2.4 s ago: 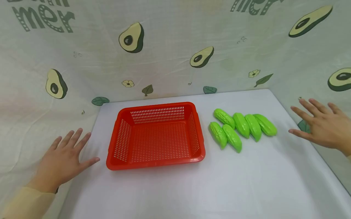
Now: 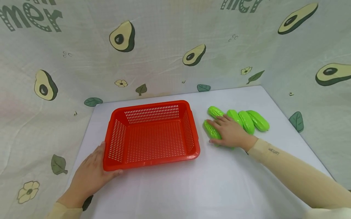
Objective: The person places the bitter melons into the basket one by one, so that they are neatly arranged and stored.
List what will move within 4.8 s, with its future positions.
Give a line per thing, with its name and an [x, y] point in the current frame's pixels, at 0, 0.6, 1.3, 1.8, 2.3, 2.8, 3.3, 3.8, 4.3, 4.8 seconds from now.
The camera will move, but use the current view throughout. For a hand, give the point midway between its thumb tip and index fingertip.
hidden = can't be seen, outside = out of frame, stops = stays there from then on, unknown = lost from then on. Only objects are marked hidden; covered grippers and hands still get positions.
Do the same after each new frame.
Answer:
green bitter melon: [212, 131] [211, 131] [211, 124] [215, 120] [215, 116] [198, 106] [164, 109] [147, 122] [137, 133] [132, 143]
right hand: [210, 132] [209, 132] [211, 125] [215, 121] [215, 117] [197, 106] [163, 109] [144, 123] [133, 135] [128, 147]

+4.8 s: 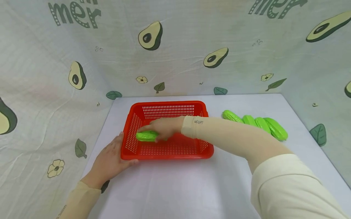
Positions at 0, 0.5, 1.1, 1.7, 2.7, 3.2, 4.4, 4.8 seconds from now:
green bitter melon: [150, 136] [150, 145] stops
green bitter melon: [248, 145] [248, 145] [248, 145] [248, 145] [248, 145] [248, 145] [248, 145] [240, 143]
right hand: [146, 139] [146, 148] [146, 151] [146, 147] [146, 147] [160, 124] [246, 138] [242, 140]

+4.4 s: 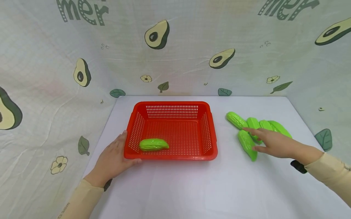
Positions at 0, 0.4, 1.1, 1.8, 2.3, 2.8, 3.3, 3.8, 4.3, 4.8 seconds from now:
green bitter melon: [247, 145] [247, 145] [246, 145] [245, 141] [245, 127] [234, 113] [204, 103] [174, 110] [162, 120] [156, 129]
right hand: [251, 141] [247, 143] [244, 145] [245, 140] [244, 128] [234, 114] [203, 103] [172, 111] [160, 122] [153, 131]

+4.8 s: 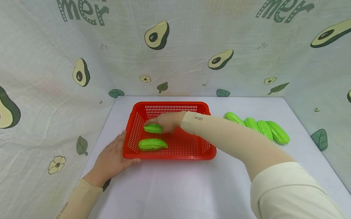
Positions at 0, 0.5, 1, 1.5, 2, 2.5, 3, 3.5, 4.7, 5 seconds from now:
right hand: [153, 131] [151, 135] [152, 136] [151, 136] [152, 136] [168, 116] [214, 105] [237, 112] [233, 121] [234, 122]

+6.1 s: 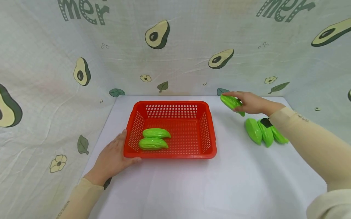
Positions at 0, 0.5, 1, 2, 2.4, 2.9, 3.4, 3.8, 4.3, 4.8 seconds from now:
green bitter melon: [233, 104] [214, 97] [195, 98] [167, 114] [164, 117] [162, 122] [159, 123] stops
right hand: [231, 103] [212, 95] [192, 97] [163, 115] [161, 119] [158, 122] [155, 123] stops

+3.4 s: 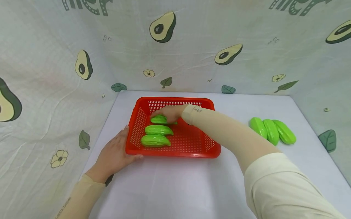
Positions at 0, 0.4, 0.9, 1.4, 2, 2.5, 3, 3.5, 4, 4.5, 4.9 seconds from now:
right hand: [159, 120] [157, 121] [157, 120] [158, 120] [164, 114] [209, 98] [248, 110] [260, 122] [263, 125] [261, 125] [258, 125]

